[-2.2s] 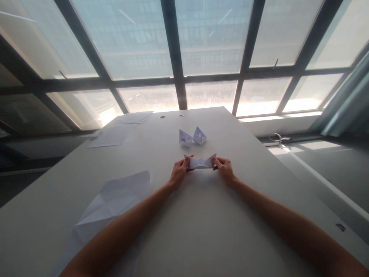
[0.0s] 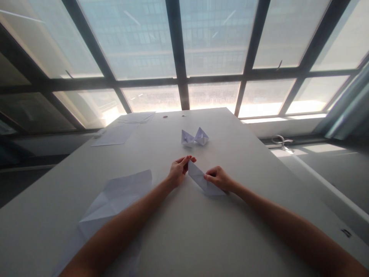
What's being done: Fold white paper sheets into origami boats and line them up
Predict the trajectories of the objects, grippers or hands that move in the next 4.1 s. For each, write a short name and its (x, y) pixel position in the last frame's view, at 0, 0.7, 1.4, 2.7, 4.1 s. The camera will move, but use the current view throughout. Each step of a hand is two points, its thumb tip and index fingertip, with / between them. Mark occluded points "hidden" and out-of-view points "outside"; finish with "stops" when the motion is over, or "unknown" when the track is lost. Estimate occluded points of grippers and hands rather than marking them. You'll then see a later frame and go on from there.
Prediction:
white origami paper boat: (204, 181) (200, 169) (198, 165) (202, 176) (200, 173)
left hand: (191, 157)/(192, 158) (200, 166)/(202, 167) (198, 165)/(200, 166) (201, 168)/(201, 169) (199, 166)/(201, 166)

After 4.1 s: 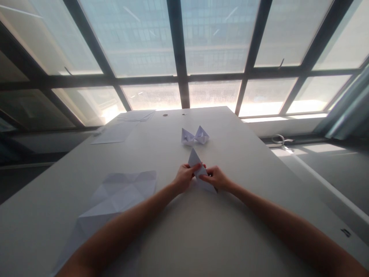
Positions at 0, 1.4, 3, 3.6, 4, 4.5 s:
white origami paper boat: (201, 172) (205, 165) (204, 172) stops
left hand: (200, 164)/(201, 164) (207, 171)/(203, 165) unknown
right hand: (200, 177)/(207, 182) (206, 165)/(203, 174) (208, 173)/(205, 172) (209, 172)/(205, 167) (210, 170)/(208, 165) (209, 169)/(208, 164)

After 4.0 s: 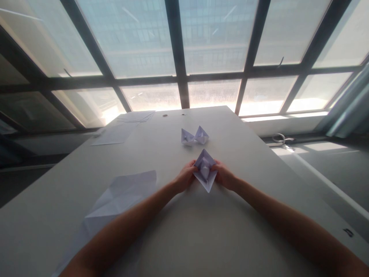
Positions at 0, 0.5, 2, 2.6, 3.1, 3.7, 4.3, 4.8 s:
white origami paper boat: (205, 170) (205, 170) (211, 158) (217, 133) stops
creased white paper sheet: (117, 208) (117, 208) (117, 208) (117, 208) (117, 208) (117, 208) (159, 201) (178, 200)
left hand: (200, 172)/(203, 164) (200, 171)/(202, 166) (189, 162)/(191, 158) (189, 162)/(191, 158) (189, 162)/(191, 158) (202, 161)/(205, 158) (196, 130)/(200, 128) (181, 198)/(183, 180)
right hand: (211, 171)/(208, 165) (210, 169)/(209, 164) (216, 155)/(218, 158) (220, 133)/(221, 133) (220, 133)/(222, 134) (231, 127)/(229, 132) (185, 202)/(178, 184) (202, 193)/(194, 181)

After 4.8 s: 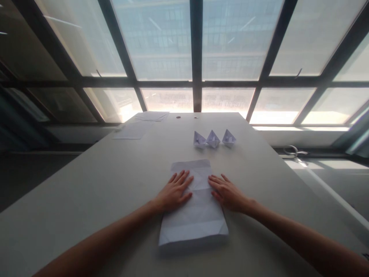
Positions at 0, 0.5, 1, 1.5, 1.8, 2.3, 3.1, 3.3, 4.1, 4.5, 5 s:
creased white paper sheet: (193, 194) (223, 192) (221, 188) stops
left hand: (191, 194)/(193, 178) (221, 194)/(223, 175) (207, 172)/(203, 160) (212, 178)/(213, 165) (217, 185)/(217, 168) (217, 185)/(217, 169) (217, 186)/(215, 168) (217, 186)/(215, 168) (217, 186)/(217, 170) (209, 172)/(207, 162) (214, 187)/(215, 168)
right hand: (212, 193)/(205, 180) (227, 171)/(227, 161) (229, 169)/(231, 159) (218, 179)/(217, 168) (219, 177)/(217, 166) (231, 170)/(229, 159) (226, 173)/(225, 164) (228, 172)/(228, 163) stops

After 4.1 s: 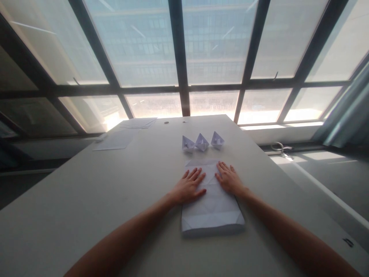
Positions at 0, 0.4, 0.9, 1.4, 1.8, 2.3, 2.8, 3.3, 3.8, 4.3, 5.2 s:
creased white paper sheet: (209, 191) (210, 190) (210, 191) (209, 190) (209, 190) (208, 190) (206, 184) (205, 181) (205, 174) (204, 179) (203, 180)
left hand: (206, 191)/(206, 174) (198, 177)/(196, 167) (204, 192)/(204, 173) unknown
right hand: (216, 174)/(217, 164) (217, 174)/(217, 165) (217, 174)/(217, 165) (210, 183)/(207, 171) (210, 188)/(207, 172) (211, 186)/(207, 174) (215, 179)/(209, 178) (216, 175)/(215, 177) (218, 169)/(219, 160) (217, 172)/(219, 159) (202, 179)/(203, 167)

